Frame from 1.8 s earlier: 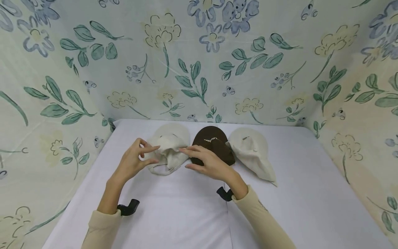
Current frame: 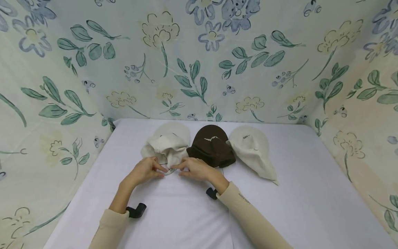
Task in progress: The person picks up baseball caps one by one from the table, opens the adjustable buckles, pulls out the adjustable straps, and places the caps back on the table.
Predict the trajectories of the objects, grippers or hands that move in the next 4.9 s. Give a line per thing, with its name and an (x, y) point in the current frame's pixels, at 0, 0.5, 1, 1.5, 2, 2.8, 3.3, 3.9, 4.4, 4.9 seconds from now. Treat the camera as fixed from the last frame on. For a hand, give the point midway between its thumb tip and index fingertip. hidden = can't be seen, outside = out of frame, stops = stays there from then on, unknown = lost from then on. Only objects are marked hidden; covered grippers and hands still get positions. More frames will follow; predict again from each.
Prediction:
off-white baseball cap: (167, 147) (168, 148) (167, 149) (168, 147) (170, 146) (170, 154) (173, 153) (177, 151) stops
left hand: (167, 175) (167, 176) (167, 176) (169, 171) (171, 166) (172, 161) (175, 159) (182, 157) (181, 153) (182, 152)
right hand: (177, 172) (177, 173) (177, 174) (178, 171) (179, 167) (182, 166) (188, 162) (190, 158) (191, 156) (193, 156)

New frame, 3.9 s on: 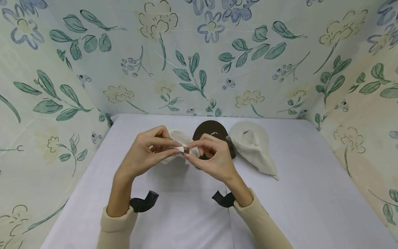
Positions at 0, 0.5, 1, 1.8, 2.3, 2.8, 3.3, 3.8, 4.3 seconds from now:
off-white baseball cap: (176, 146) (177, 145) (178, 144) (180, 144) (181, 144) (182, 143) (183, 143) (188, 145) (190, 150)
left hand: (181, 152) (180, 148) (181, 147) (186, 148) (188, 150) (187, 147) (184, 143) (188, 148) (190, 144)
right hand: (190, 153) (190, 152) (193, 151) (195, 150) (194, 151) (194, 149) (197, 149) stops

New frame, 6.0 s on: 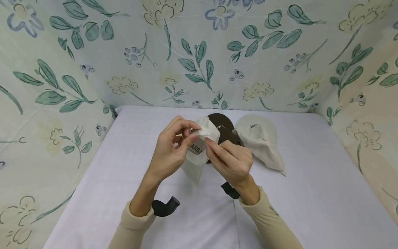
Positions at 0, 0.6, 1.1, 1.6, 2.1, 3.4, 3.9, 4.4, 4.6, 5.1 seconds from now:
off-white baseball cap: (198, 148) (193, 149) (194, 151) (195, 151) (194, 151) (196, 155) (195, 156) stops
left hand: (202, 134) (195, 131) (195, 132) (196, 133) (196, 135) (195, 141) (195, 139) stops
right hand: (211, 142) (209, 146) (212, 145) (212, 144) (213, 144) (219, 140) (219, 140) (219, 140) (219, 140) (215, 144)

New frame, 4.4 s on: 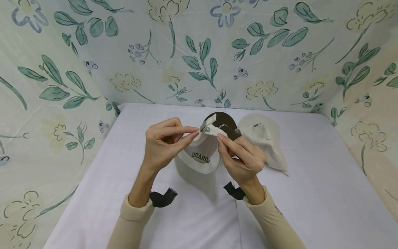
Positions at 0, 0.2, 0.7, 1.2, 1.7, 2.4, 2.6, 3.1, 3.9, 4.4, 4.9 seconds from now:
off-white baseball cap: (200, 154) (200, 154) (202, 155) (201, 153) (203, 154) (204, 155) (202, 155) (198, 151) (188, 149) (186, 151) (169, 110)
left hand: (199, 135) (199, 134) (200, 136) (203, 138) (208, 141) (194, 139) (186, 134) (179, 130) (161, 107) (154, 96) (161, 133)
right hand: (224, 139) (224, 139) (220, 142) (217, 138) (221, 140) (229, 133) (229, 131) (226, 126) (211, 116) (210, 118) (201, 116)

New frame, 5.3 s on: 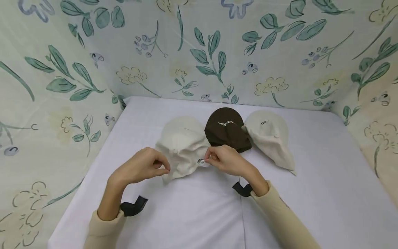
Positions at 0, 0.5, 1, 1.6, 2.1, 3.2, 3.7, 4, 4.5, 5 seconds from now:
off-white baseball cap: (183, 147) (185, 148) (182, 147) (172, 140) stops
dark brown baseball cap: (227, 130) (227, 130) (227, 130) (227, 130) (227, 130) (227, 130) (227, 130) (245, 137) (247, 142) (267, 160)
left hand: (171, 173) (178, 156) (174, 150) (156, 133) (158, 134) (225, 138) (231, 143) (232, 145) (232, 141) (232, 135)
right hand: (209, 161) (198, 152) (189, 145) (172, 132) (186, 132) (255, 138) (245, 146) (243, 146) (242, 142) (246, 137)

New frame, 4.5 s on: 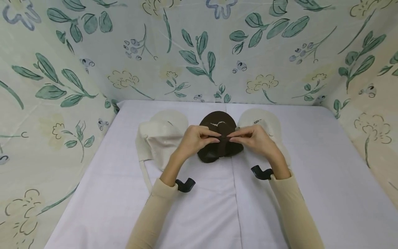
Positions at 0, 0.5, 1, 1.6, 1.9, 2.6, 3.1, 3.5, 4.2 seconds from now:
dark brown baseball cap: (220, 137) (220, 150) (220, 155) (205, 148) (196, 142) (193, 141) (202, 152) (217, 161) (223, 156)
left hand: (223, 139) (221, 133) (219, 134) (201, 124) (187, 117) (186, 117) (193, 123) (205, 135) (223, 136)
right hand: (233, 140) (236, 134) (235, 135) (226, 147) (221, 159) (223, 158) (229, 154) (231, 144) (237, 135)

